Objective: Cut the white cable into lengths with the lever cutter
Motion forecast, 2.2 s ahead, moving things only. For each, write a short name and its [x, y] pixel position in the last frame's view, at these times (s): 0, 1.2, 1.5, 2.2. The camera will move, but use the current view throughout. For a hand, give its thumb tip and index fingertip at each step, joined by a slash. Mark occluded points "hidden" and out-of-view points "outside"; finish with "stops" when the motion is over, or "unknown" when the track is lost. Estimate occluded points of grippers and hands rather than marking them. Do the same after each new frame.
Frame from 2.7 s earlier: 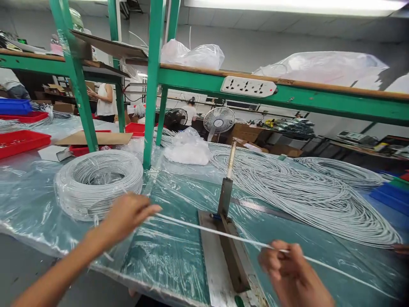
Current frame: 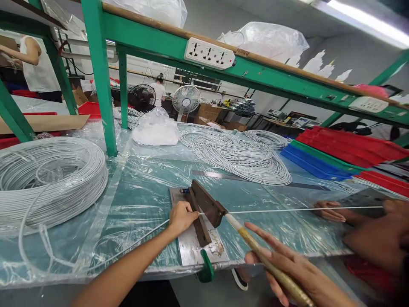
white cable: [182, 217] [162, 226] [152, 232] [168, 231]
cutter lever with brass-coloured handle: [249, 239] [229, 267] [215, 212] [197, 139]
left hand: [197, 213]/[191, 216] [201, 212]/[189, 217] [198, 208]/[186, 217] [184, 218]/[181, 232]
right hand: [256, 245]/[245, 228] [228, 274]/[229, 278] unknown

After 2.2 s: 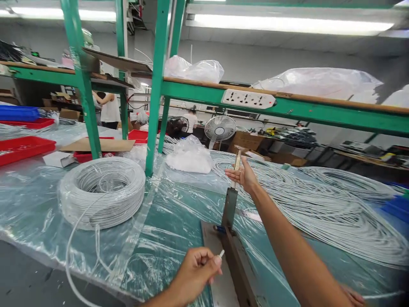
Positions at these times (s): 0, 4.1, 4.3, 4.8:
white cable: [203, 266] [193, 249] [195, 249] [196, 260]
cutter lever with brass-coloured handle: [236, 172] [237, 177] [237, 177] [249, 178]
left hand: [223, 255]/[217, 274] [240, 264]/[233, 275] [234, 263]/[232, 266] [234, 264]/[231, 270]
right hand: [242, 158]/[229, 165] [217, 237]/[206, 245] [248, 162]/[242, 167] [268, 161]/[247, 169]

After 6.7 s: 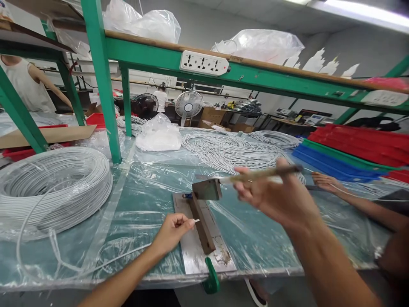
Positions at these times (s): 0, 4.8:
cutter lever with brass-coloured handle: [246, 177] [196, 147]
right hand: [270, 158]/[234, 172] [195, 191]/[186, 198]

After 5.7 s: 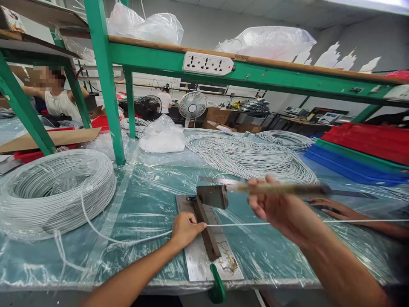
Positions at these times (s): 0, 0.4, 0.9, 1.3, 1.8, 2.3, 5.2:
white cable: [169, 233] [168, 233] [169, 234] [157, 244] [140, 260] [157, 231] [160, 219]
cutter lever with brass-coloured handle: [252, 188] [260, 269] [254, 269] [238, 200] [225, 146] [202, 148] [200, 151]
left hand: [206, 226]/[195, 230] [204, 225]/[195, 230] [204, 226]/[194, 231] [200, 223]/[189, 232] [189, 237]/[179, 247] [174, 220]/[171, 234] [115, 232]/[122, 222]
right hand: [258, 162]/[243, 175] [262, 273]/[245, 254] [247, 282]/[237, 270] unknown

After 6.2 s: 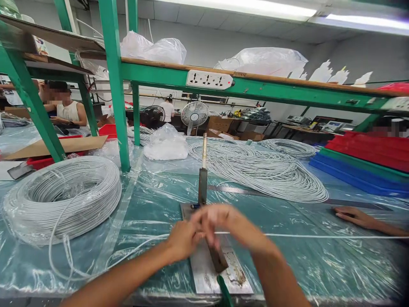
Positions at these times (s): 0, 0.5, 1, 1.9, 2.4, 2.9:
white cable: [166, 236] [167, 238] [174, 235] [173, 234] [161, 246] [175, 247]
cutter lever with brass-coloured handle: [204, 158] [205, 157] [257, 198] [257, 269] [228, 191] [214, 152]
left hand: [202, 234]/[205, 236] [201, 230]/[202, 235] [210, 229]/[199, 233] [210, 229]/[200, 234] [204, 224]/[197, 232] [187, 230]/[189, 249]
right hand: [203, 211]/[192, 217] [213, 144]/[203, 153] [259, 182]/[252, 194] [250, 285]/[249, 286] unknown

